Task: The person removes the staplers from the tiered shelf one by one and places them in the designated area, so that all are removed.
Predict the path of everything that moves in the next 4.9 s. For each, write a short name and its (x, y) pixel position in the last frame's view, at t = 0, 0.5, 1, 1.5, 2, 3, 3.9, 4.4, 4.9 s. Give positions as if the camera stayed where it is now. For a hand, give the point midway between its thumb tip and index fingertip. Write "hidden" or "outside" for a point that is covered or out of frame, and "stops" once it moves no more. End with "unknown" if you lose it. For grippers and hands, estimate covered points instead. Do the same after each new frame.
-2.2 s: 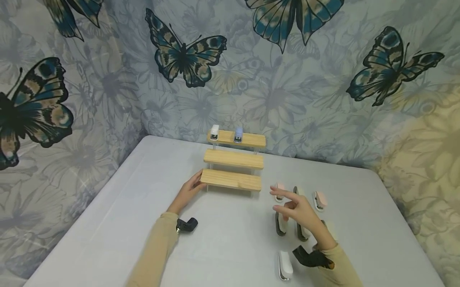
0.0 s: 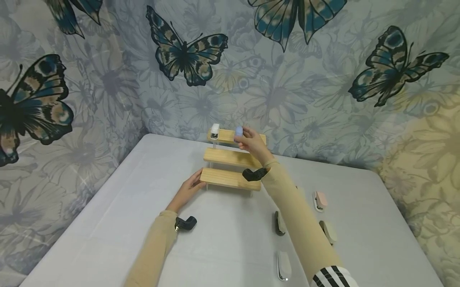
blue stapler: (239, 133) (242, 137) (245, 144) (254, 154) (279, 171) (303, 226) (311, 264) stops
right hand: (245, 131) (247, 134) (252, 140) (260, 150) (285, 168) (312, 226) (317, 262) stops

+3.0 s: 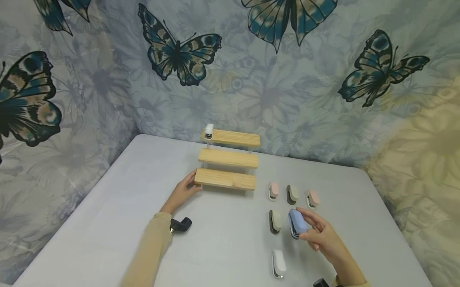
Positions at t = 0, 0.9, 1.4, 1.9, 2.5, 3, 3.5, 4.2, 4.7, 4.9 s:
blue stapler: (298, 223) (306, 260) stops
right hand: (306, 223) (311, 258) (309, 259) (309, 260) (331, 228) (301, 193) (264, 164) (237, 139) (228, 135) (225, 133)

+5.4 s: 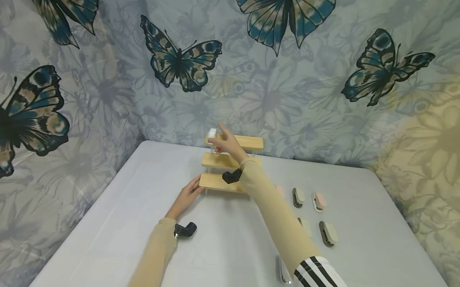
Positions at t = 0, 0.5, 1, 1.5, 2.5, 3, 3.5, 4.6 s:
white stapler: (212, 135) (211, 136) (214, 138) (228, 144) (256, 174) (281, 189) (304, 209) hidden
right hand: (220, 131) (216, 134) (219, 137) (232, 141) (263, 171) (288, 189) (315, 210) unknown

